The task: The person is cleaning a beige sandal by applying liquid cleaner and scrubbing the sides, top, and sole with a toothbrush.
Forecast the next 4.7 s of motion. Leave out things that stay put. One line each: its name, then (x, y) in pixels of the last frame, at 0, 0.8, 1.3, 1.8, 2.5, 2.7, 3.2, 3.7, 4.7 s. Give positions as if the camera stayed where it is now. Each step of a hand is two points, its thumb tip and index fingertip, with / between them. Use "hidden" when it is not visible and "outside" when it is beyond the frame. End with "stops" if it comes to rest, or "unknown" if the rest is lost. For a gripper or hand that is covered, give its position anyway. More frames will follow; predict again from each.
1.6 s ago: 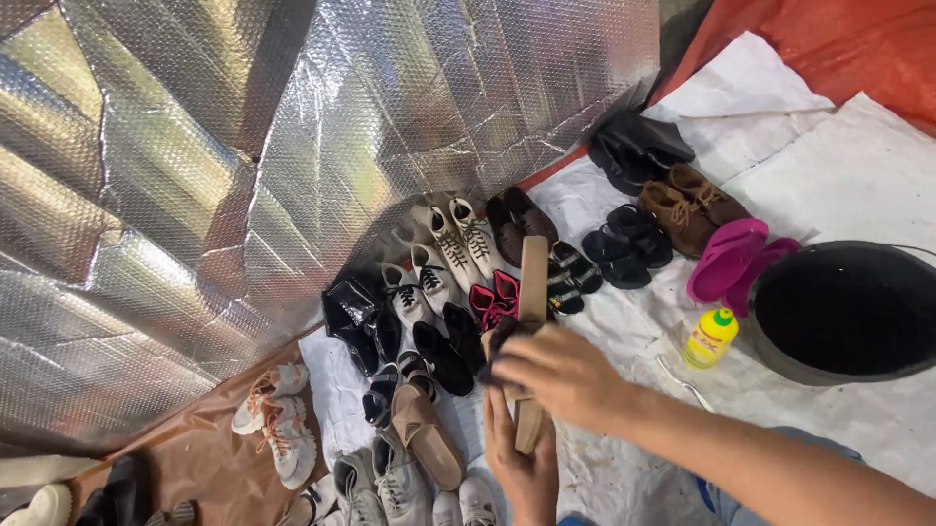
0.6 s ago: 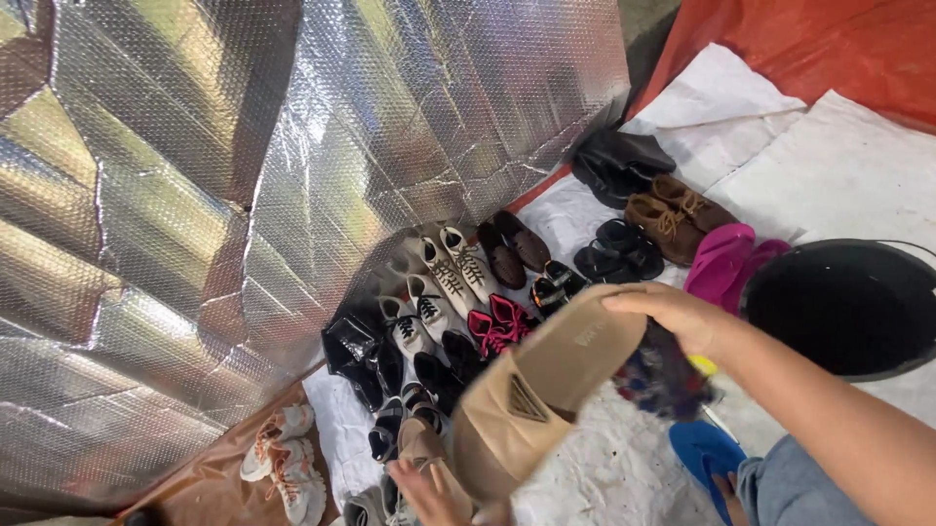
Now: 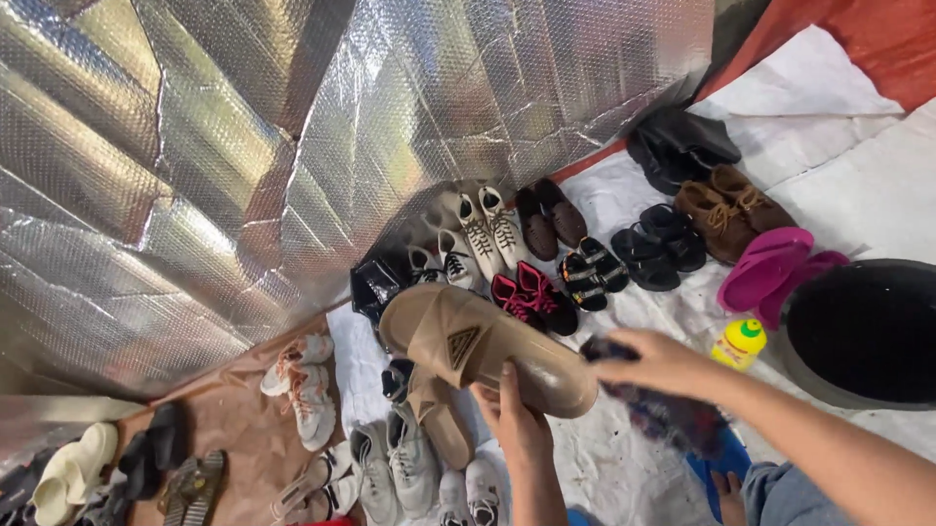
beige slide sandal with triangle logo: (486, 348) (518, 340) (461, 363) (547, 368) (561, 361) (517, 360) (513, 371) (450, 370) (440, 359)
dark patterned cleaning cloth: (665, 402) (611, 361) (579, 396) (622, 279) (606, 316) (623, 318) (543, 345) (608, 383) (606, 392)
left hand: (503, 373)/(499, 368) (529, 371)/(506, 342) (461, 389)/(438, 365) (544, 389)/(534, 357) (570, 402)/(525, 373) (522, 381)/(503, 358) (489, 384)/(508, 357) (440, 394)/(451, 377) (427, 371)/(449, 363)
right hand: (599, 373)/(606, 336) (527, 358)/(522, 342) (568, 417)/(542, 400) (634, 268)/(623, 247) (595, 299)/(580, 273) (623, 279)/(615, 251) (556, 367)/(539, 332) (598, 373)/(583, 354) (562, 352)/(564, 358)

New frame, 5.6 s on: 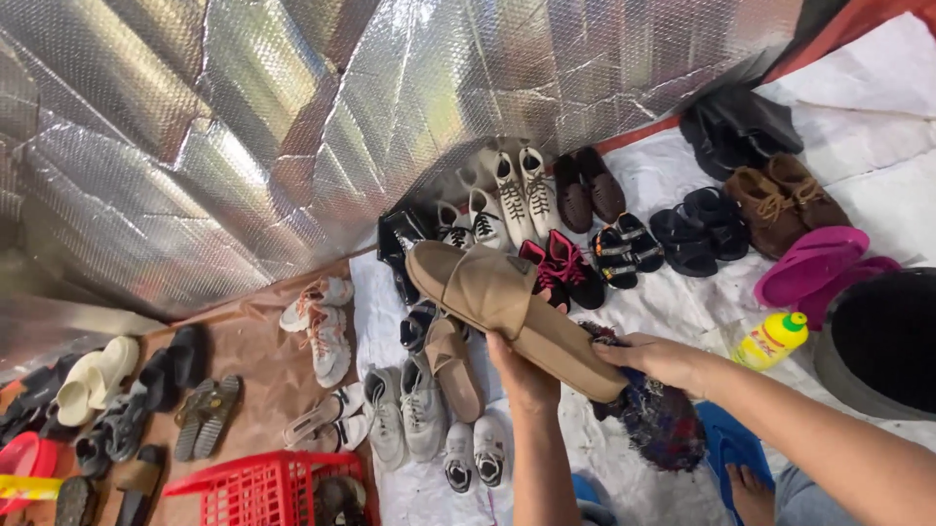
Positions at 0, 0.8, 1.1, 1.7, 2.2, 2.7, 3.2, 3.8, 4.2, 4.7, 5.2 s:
beige slide sandal with triangle logo: (515, 317) (554, 331) (508, 316) (497, 323) (585, 330) (517, 318) (477, 319) (473, 313) (442, 329) (514, 293) (512, 312)
dark patterned cleaning cloth: (655, 412) (564, 280) (552, 330) (611, 334) (657, 319) (581, 336) (597, 352) (566, 351) (612, 383) (621, 385) (636, 363)
left hand: (483, 323)/(511, 290) (554, 328)/(514, 307) (496, 319)/(475, 302) (443, 315)/(504, 287) (553, 318)/(590, 305) (484, 318)/(518, 296) (444, 327)/(470, 298) (450, 330)/(470, 297) (432, 334)/(454, 299) (477, 330)/(496, 295) (563, 333)/(531, 306)
right hand: (585, 347)/(586, 355) (578, 310)/(557, 288) (564, 359)/(548, 347) (593, 309)/(590, 302) (587, 310)/(582, 293) (560, 380)/(536, 357) (593, 365)/(573, 367) (570, 387)/(541, 371) (581, 357)/(574, 337) (578, 353)/(583, 347) (587, 372)/(590, 333)

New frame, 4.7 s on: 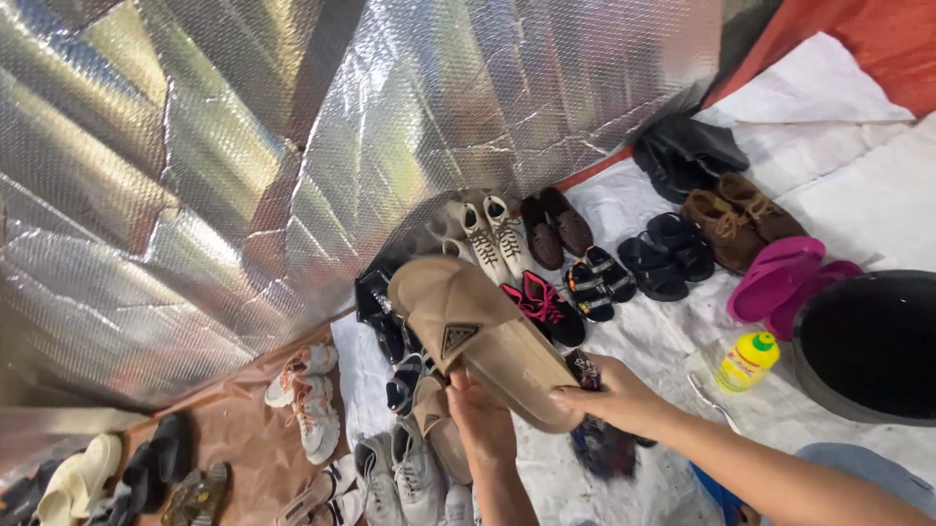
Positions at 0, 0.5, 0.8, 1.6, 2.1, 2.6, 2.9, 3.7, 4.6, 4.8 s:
beige slide sandal with triangle logo: (486, 343) (488, 361) (498, 353) (561, 392) (542, 376) (488, 356) (536, 372) (546, 375) (602, 416) (601, 394)
dark patterned cleaning cloth: (603, 427) (615, 401) (644, 413) (620, 328) (619, 361) (610, 354) (608, 308) (543, 360) (618, 323) (641, 317)
left hand: (452, 387)/(468, 347) (540, 377)/(507, 351) (545, 390)/(508, 373) (557, 425)/(542, 378) (547, 415)/(510, 379) (541, 399)/(465, 378) (572, 415)/(529, 372) (549, 401)/(556, 380) (604, 441)/(616, 416) (602, 453)/(610, 417)
right hand: (556, 398)/(561, 390) (569, 415)/(566, 376) (584, 386)/(578, 359) (621, 334)/(594, 299) (611, 325)/(603, 295) (614, 323)/(597, 293) (609, 308)/(606, 272) (573, 389)/(551, 371) (606, 311)/(604, 290) (636, 283)/(637, 262)

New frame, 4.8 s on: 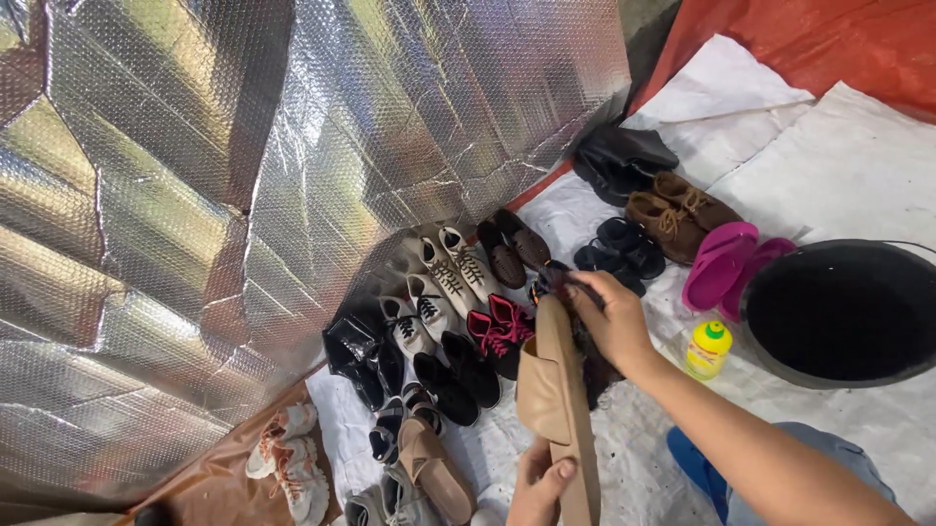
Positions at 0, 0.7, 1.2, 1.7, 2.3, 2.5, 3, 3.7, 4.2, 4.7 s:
beige slide sandal with triangle logo: (562, 409) (554, 392) (452, 398) (435, 412) (536, 407) (555, 410) (568, 414) (480, 386) (508, 358) (532, 391)
dark patterned cleaning cloth: (582, 329) (543, 319) (519, 466) (515, 413) (530, 342) (584, 301) (585, 315) (587, 429) (592, 398) (622, 425)
left hand: (569, 468)/(574, 431) (536, 421)/(570, 407) (431, 431)/(450, 391) (413, 447)/(423, 389) (495, 429)/(526, 408) (511, 435)/(544, 421) (546, 453)/(566, 438) (513, 411)/(489, 387) (569, 410)/(507, 390) (479, 429)/(467, 396)
right hand: (573, 297)/(570, 278) (546, 340)/(537, 317) (522, 484)/(502, 484) (531, 413)/(515, 416) (544, 348)/(539, 335) (587, 293)/(581, 276) (596, 309)/(584, 285) (537, 394)/(537, 387) (548, 383)/(555, 358) (552, 372)/(581, 388)

